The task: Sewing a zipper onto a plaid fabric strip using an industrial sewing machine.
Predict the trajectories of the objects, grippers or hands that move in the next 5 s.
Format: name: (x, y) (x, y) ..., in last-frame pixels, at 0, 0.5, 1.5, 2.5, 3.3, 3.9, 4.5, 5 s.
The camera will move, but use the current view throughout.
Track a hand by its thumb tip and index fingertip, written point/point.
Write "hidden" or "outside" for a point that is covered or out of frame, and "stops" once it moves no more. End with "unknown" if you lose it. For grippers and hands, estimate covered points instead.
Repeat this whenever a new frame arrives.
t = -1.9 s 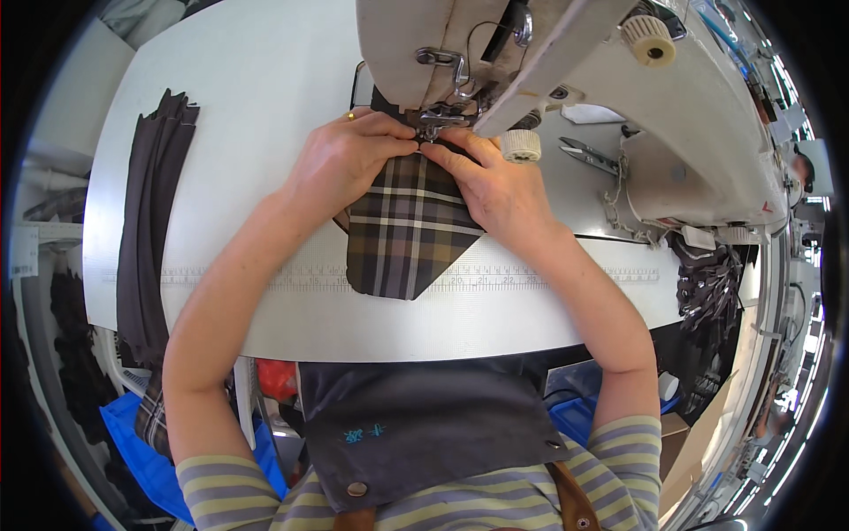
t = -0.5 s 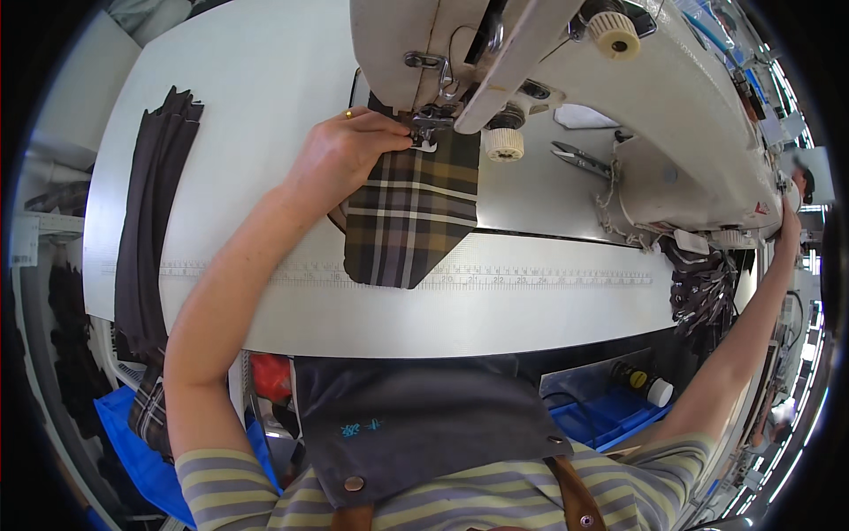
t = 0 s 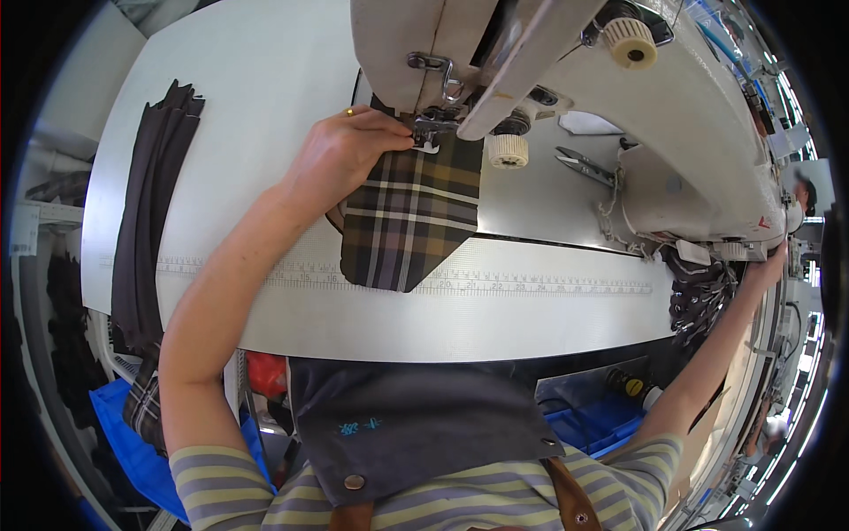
plaid fabric strip with zipper: (413, 202) (416, 201) (371, 106) (398, 264) (426, 281) (418, 258) stops
left hand: (379, 146)/(403, 142) (383, 141)/(408, 137) outside (421, 370)/(455, 309) (399, 182)/(415, 157) (393, 141)/(403, 118) (403, 184)/(416, 151) (397, 183)/(410, 150)
right hand: (789, 241)/(779, 228) (778, 257)/(772, 239) (543, 211)/(543, 202) (427, 226)/(402, 203) (442, 242)/(431, 232) (453, 187)/(443, 176) (449, 183)/(444, 173) (448, 186)/(439, 168)

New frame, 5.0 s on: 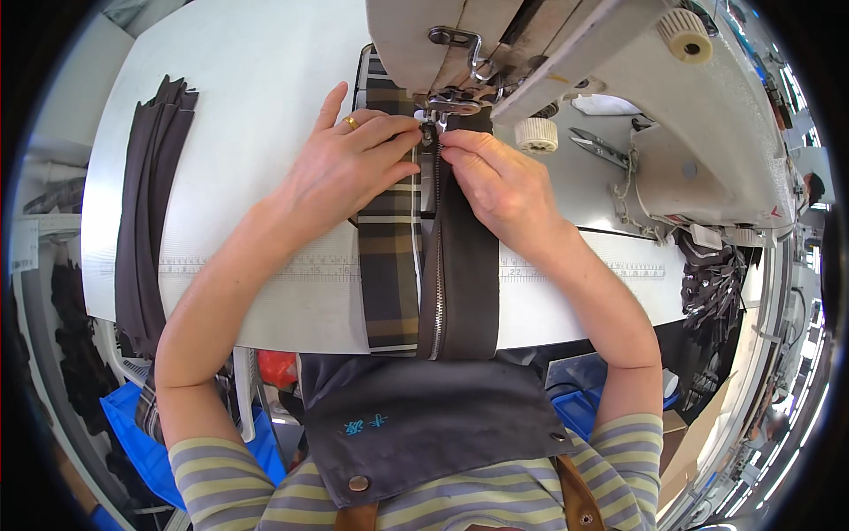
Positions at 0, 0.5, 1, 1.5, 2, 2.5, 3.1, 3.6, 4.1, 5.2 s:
left hand: (404, 169)/(416, 133) (410, 170)/(426, 142) (405, 180)/(416, 136) (414, 183)/(420, 136) (392, 116)/(384, 123) (397, 181)/(413, 144) (388, 140)/(390, 111) (405, 172)/(414, 136) (410, 175)/(419, 142) (406, 199)/(409, 176)

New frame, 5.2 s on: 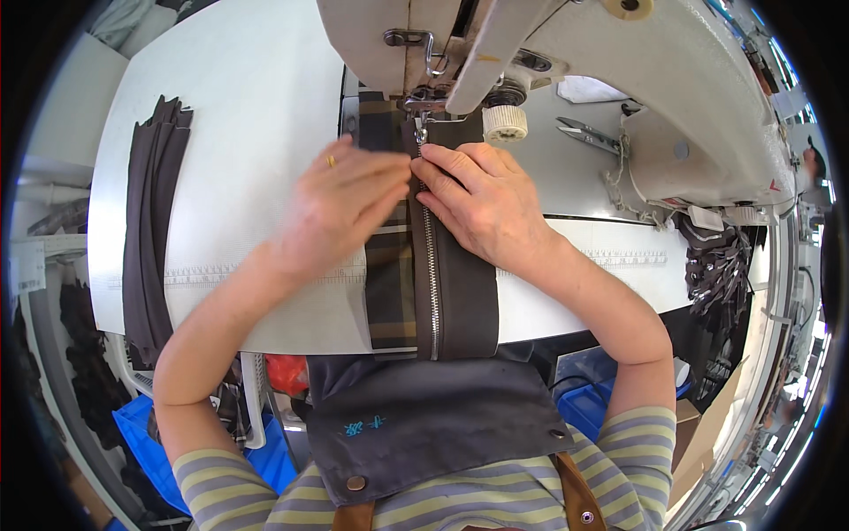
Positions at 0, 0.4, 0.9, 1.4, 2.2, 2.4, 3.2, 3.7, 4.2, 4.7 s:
dark lining fabric strip: hidden hidden hidden (162, 222) (299, 327) (311, 317) (369, 252) (363, 250) (371, 248) (376, 248)
left hand: (395, 200)/(396, 177) (394, 180)/(408, 153) (395, 171)/(404, 144) (152, 173)/(141, 166) (288, 350)/(297, 291) (296, 301)/(312, 255) (370, 182)/(404, 148) (369, 178)/(401, 147) (366, 187)/(408, 151) (369, 182)/(414, 151)
right hand: (427, 200)/(422, 165) (431, 200)/(419, 165) (430, 198)/(417, 164) (442, 191)/(431, 160) (429, 191)/(420, 163) (430, 193)/(426, 164) (426, 202)/(428, 168) (428, 205)/(425, 169) unknown

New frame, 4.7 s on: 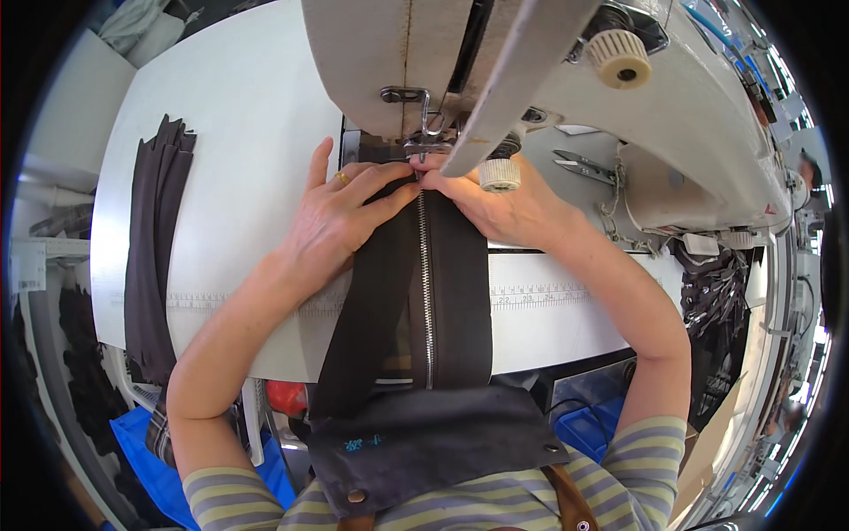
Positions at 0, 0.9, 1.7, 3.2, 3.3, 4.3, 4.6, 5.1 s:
plaid fabric strip with zipper: (426, 279) (425, 278) (426, 277) (413, 272) (409, 274) (424, 272) stops
right hand: (454, 194)/(427, 177) (437, 235)/(425, 199) (432, 232)/(438, 168) (738, 246)/(736, 213) (635, 214)/(627, 178) (454, 157)/(459, 153) (431, 155)/(451, 161) (432, 136)/(434, 158)

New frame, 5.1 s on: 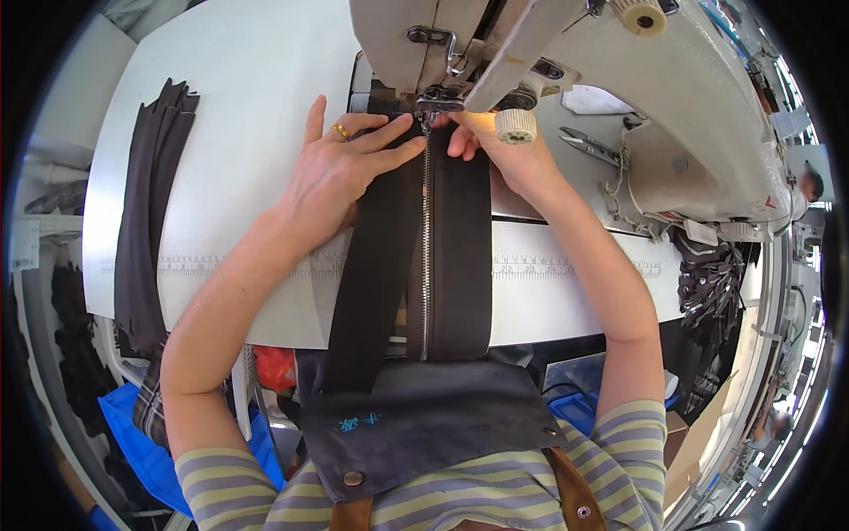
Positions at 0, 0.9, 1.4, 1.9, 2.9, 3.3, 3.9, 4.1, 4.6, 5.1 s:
plaid fabric strip with zipper: (427, 242) (429, 241) (426, 244) (428, 243) (427, 249) (429, 245) (429, 265) stops
dark lining fabric strip: (377, 248) (382, 249) (379, 253) (380, 251) (376, 248) (388, 244) (364, 258) (364, 260) (368, 271) (392, 267)
left hand: (378, 175)/(416, 140) (371, 175)/(421, 155) (370, 177)/(416, 153) (361, 180)/(413, 158) (354, 161)/(414, 139) (386, 286)/(405, 274) (334, 306)/(407, 302) (333, 305)/(408, 303) (344, 305)/(385, 288) (375, 312)/(406, 293)
right hand: (443, 101)/(443, 124) (434, 139)/(438, 125) (435, 136)/(444, 127) (438, 132)/(442, 115) (468, 155)/(430, 123) (492, 199)/(488, 183) (462, 315)/(441, 288) (465, 313)/(441, 288) (441, 346)/(420, 316) (436, 355)/(426, 325)

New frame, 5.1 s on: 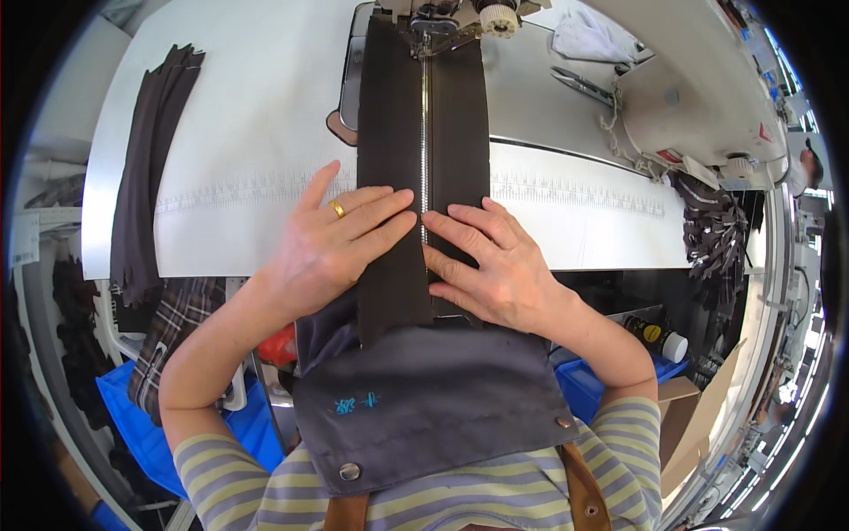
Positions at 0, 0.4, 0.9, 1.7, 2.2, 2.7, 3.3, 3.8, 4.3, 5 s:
plaid fabric strip with zipper: (427, 192) (425, 189) (423, 181) (426, 181) (428, 165) (427, 146) (422, 143) (417, 143) (416, 123) (408, 129)
dark lining fabric strip: (390, 189) (390, 182) (387, 178) (389, 178) (393, 165) (391, 141) (392, 98) (390, 68) (386, 51) (389, 44)
left hand: (373, 237)/(404, 215) (368, 243)/(406, 221) (383, 96)/(422, 81) (409, 129)/(411, 86) (413, 133)/(420, 83) (415, 137)/(415, 87) (401, 120)/(407, 87) (396, 119)/(407, 93) (395, 100)/(402, 78) (400, 75)/(406, 64)
right hand: (437, 288)/(426, 250) (441, 291)/(428, 256) (439, 295)/(413, 252) (443, 297)/(418, 257) (441, 285)/(422, 243) (458, 248)/(427, 212) (457, 179)/(427, 148) (456, 123)/(422, 101) (478, 63)/(474, 72) (413, 81)/(430, 78)

